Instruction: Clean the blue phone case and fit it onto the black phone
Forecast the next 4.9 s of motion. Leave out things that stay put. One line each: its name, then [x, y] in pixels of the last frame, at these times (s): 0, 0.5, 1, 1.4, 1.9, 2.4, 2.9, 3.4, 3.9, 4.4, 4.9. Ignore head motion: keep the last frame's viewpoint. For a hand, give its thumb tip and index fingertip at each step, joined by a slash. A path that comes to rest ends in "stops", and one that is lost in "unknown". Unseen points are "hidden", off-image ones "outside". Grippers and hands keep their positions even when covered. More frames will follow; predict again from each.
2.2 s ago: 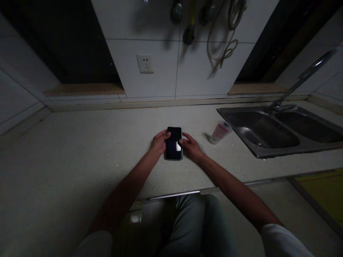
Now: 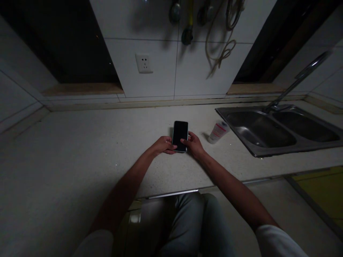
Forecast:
black phone: [180, 136] [176, 142] [171, 148] [170, 150] [171, 151] [170, 152] [170, 151] [170, 151] [171, 151] [169, 146] [171, 144]
blue phone case: [180, 137] [176, 143] [171, 149] [171, 151] [171, 152] [171, 152] [171, 152] [171, 152] [171, 152] [169, 147] [171, 145]
left hand: [179, 148]/[174, 144] [171, 131]/[169, 137] [171, 134]/[168, 135] [171, 136]/[167, 137] [170, 135]/[165, 137] [169, 134]/[166, 138] [161, 131]/[160, 135] [161, 133]/[161, 137] [170, 142]/[163, 145] [174, 138]/[169, 137] [168, 134]/[175, 136]
right hand: [180, 140]/[183, 132] [177, 146]/[177, 137] [171, 152]/[173, 145] [172, 154]/[174, 150] [172, 154]/[175, 149] [172, 154]/[176, 150] [183, 141]/[184, 148] [186, 142]/[186, 145] [179, 148]/[176, 146] [179, 146]/[176, 141] [189, 137]/[186, 135]

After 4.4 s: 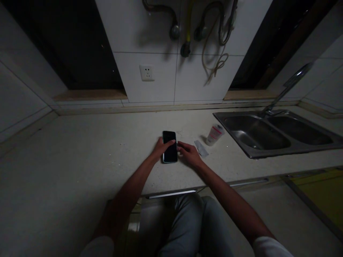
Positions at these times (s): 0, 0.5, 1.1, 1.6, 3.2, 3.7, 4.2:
black phone: [169, 147] [170, 145] [172, 147] [171, 146] [168, 144] [169, 142] [171, 136]
blue phone case: [169, 148] [171, 146] hidden hidden [169, 145] [170, 142] [174, 136]
left hand: [173, 140]/[169, 139] [168, 136]/[175, 138] [166, 133]/[178, 138] [163, 132]/[177, 137] unknown
right hand: [178, 147]/[176, 142] [187, 139]/[185, 137] [182, 143]/[181, 140] [178, 146]/[178, 140] [176, 150]/[170, 149] [176, 148]/[172, 144] [177, 148]/[175, 143]

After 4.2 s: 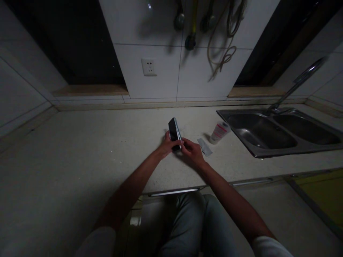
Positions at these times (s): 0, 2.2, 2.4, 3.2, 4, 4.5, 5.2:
black phone: [174, 133] [171, 135] [170, 130] [161, 135] [162, 136] [161, 137] [157, 141]
blue phone case: [177, 133] [190, 131] [188, 133] [183, 141] [183, 142] [179, 140] [179, 140]
white cleaning wipe: [205, 146] [205, 146] [205, 146] [205, 146] [205, 146] [205, 146] [197, 145]
left hand: [183, 143]/[175, 132] [175, 139]/[175, 140] [172, 137]/[165, 131] [168, 142]/[155, 137] [166, 142]/[154, 139] [168, 143]/[155, 140] [176, 139]/[176, 134]
right hand: [180, 146]/[177, 141] [194, 137]/[195, 132] unknown

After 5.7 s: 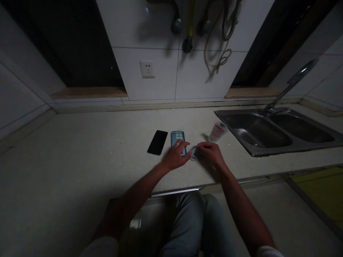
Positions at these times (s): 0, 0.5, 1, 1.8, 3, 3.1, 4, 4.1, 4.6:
white cleaning wipe: [193, 153] [203, 154] [194, 150] [187, 155] [184, 166] [184, 166] [189, 150] [187, 151] [188, 153]
white and pink cleanser tube: [218, 132] [218, 132] [218, 132] [218, 129] [202, 144] [204, 143] [215, 139] [207, 140] [199, 141]
left hand: [190, 153]/[190, 145] [196, 156]/[192, 141] [190, 144]/[189, 147] [184, 153]/[185, 146] [195, 153]/[197, 154] [194, 152]/[198, 155] [186, 152]/[188, 141] stops
right hand: [198, 146]/[198, 147] [201, 141]/[201, 144] [204, 143]/[201, 143] [216, 130]/[216, 130] [204, 142]/[203, 143] [207, 140]/[205, 143] [210, 140]/[212, 137] [202, 141]/[204, 139] [194, 142]/[195, 141]

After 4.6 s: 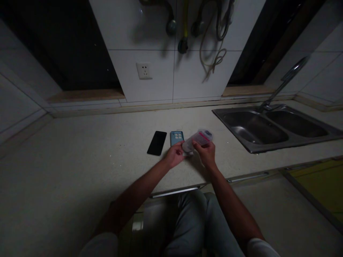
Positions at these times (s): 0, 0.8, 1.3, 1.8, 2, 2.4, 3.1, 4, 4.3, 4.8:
blue phone case: [177, 138] [177, 138] [177, 138] [177, 138] [177, 138] [177, 138] [177, 138] [180, 143] [183, 147] [180, 150]
white cleaning wipe: [188, 153] [186, 152] [177, 158] [176, 159] [175, 159] [177, 155] [180, 145] [189, 140] [188, 141] [187, 143]
white and pink cleanser tube: [197, 141] [208, 139] [209, 141] [198, 145] [196, 145] [216, 134] [221, 133] stops
left hand: [182, 152]/[187, 143] [181, 145]/[187, 140] [184, 142]/[189, 144] unknown
right hand: [192, 141]/[193, 140] [204, 139]/[206, 137] [216, 137]/[213, 136] [192, 148]/[196, 141] [190, 148]/[193, 140] [209, 136]/[213, 134] [209, 138]/[216, 131] [191, 134]/[192, 136] unknown

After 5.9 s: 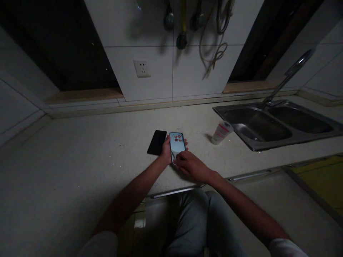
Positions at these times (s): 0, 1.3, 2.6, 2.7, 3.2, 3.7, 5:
white cleaning wipe: [175, 156] [178, 156] [183, 150] [181, 145] [192, 143] [193, 157] [177, 147]
left hand: [169, 134]/[181, 136] [171, 135]/[184, 136] [172, 134]/[185, 136] [174, 135]/[184, 136] [176, 132]/[180, 138] [180, 138]/[181, 136] [169, 135]/[183, 138]
right hand: [177, 165]/[174, 166] [181, 164]/[177, 165] [184, 153]/[180, 153] [184, 148]/[180, 147] [197, 136]/[196, 135] [183, 151]/[182, 151] [174, 163]/[169, 154]

